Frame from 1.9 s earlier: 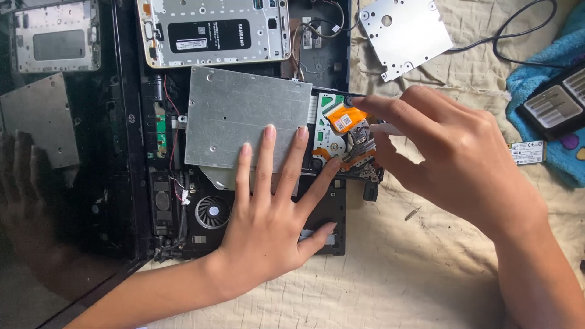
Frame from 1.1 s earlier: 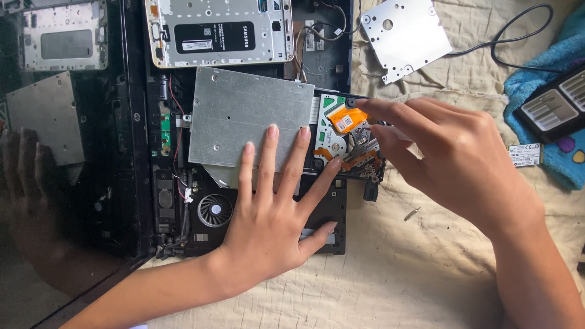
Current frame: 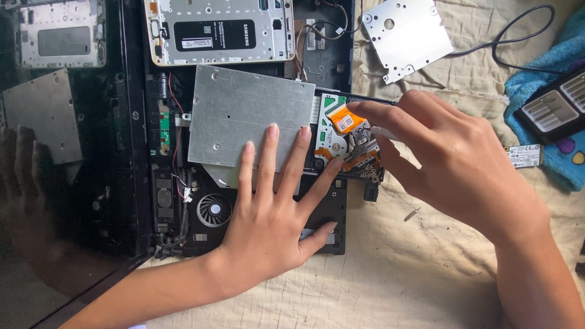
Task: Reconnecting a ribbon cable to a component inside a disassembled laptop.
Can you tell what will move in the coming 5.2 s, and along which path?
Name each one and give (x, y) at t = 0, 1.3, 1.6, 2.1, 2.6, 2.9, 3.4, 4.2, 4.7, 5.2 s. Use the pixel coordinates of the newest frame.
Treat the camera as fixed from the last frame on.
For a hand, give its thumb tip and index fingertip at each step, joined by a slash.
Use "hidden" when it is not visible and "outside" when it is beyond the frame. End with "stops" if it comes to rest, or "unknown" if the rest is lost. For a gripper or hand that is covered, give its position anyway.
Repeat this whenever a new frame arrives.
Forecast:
small white-handled screwdriver: (384, 133) (386, 146) (392, 153) (389, 151) (389, 149) (390, 148) (385, 148) (387, 149) (382, 146) (391, 148)
right hand: (380, 136)/(358, 108) (381, 147)/(368, 123) (376, 161)/(364, 130) (370, 155)/(359, 118) (375, 154)/(363, 125) (377, 153)/(364, 124) (375, 146)/(356, 115) (378, 148)/(356, 124) (370, 151)/(366, 130) (376, 144)/(353, 110)

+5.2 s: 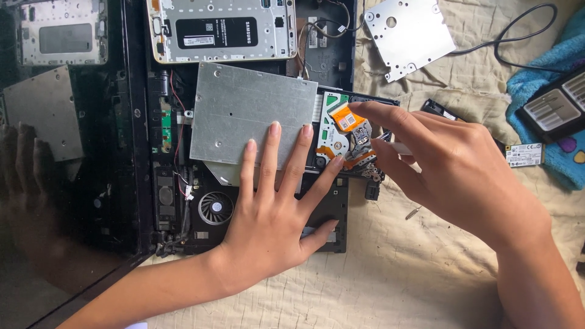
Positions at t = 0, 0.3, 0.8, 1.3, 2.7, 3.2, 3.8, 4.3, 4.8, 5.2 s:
small white-handled screwdriver: (393, 146) (388, 148) (381, 147) (382, 150) (381, 149) (373, 147) (371, 153) (376, 151) (374, 154) (375, 148)
right hand: (377, 142)/(355, 108) (377, 151)/(354, 109) (372, 149)/(361, 130) (378, 147)/(351, 120) (376, 144)/(349, 117) (376, 146)/(349, 125) (375, 156)/(341, 131) (376, 155)/(351, 129) (365, 155)/(346, 134) (375, 154)/(357, 130)

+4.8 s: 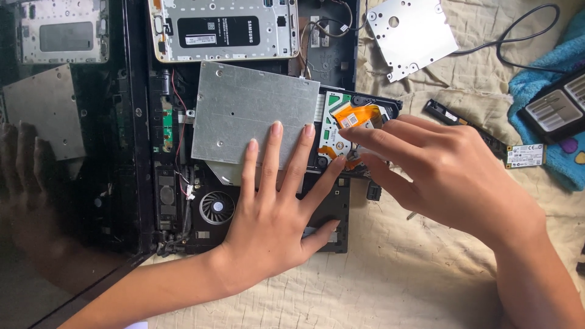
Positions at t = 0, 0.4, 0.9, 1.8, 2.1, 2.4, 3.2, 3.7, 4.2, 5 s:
right hand: (367, 156)/(348, 135) (377, 154)/(359, 130) (377, 154)/(356, 135) (377, 153)/(357, 136) (380, 151)/(356, 134) (373, 155)/(355, 134) (378, 154)/(357, 139) (372, 146)/(357, 137) (368, 143)/(345, 126) (367, 143)/(356, 134)

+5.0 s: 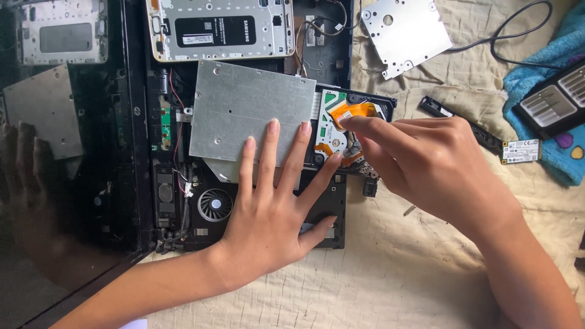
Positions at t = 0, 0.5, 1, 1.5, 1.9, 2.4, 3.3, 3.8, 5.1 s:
right hand: (361, 138)/(350, 129) (364, 146)/(344, 126) (358, 150)/(362, 138) (363, 151)/(349, 126) (371, 147)/(336, 130) (369, 143)/(343, 121) (370, 147)/(342, 128) (378, 148)/(341, 122) (361, 151)/(349, 130)

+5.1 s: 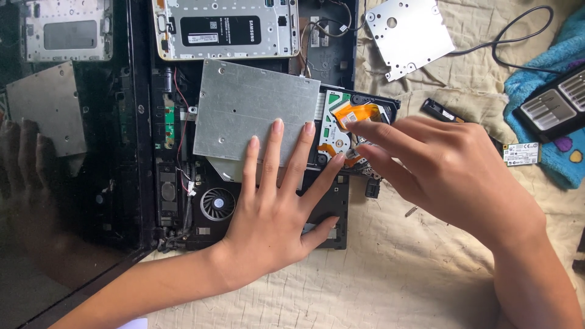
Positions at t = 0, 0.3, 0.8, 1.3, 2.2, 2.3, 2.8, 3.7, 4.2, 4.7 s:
small white-handled screwdriver: (371, 145) (374, 149) (373, 148) (372, 146) (372, 149) (373, 151) (373, 150) (378, 161) stops
right hand: (365, 153)/(353, 131) (379, 150)/(349, 126) (378, 148)/(348, 126) (364, 153)/(353, 135) (379, 151)/(348, 127) (380, 151)/(344, 131) (378, 156)/(351, 134) (388, 175)/(368, 152) stops

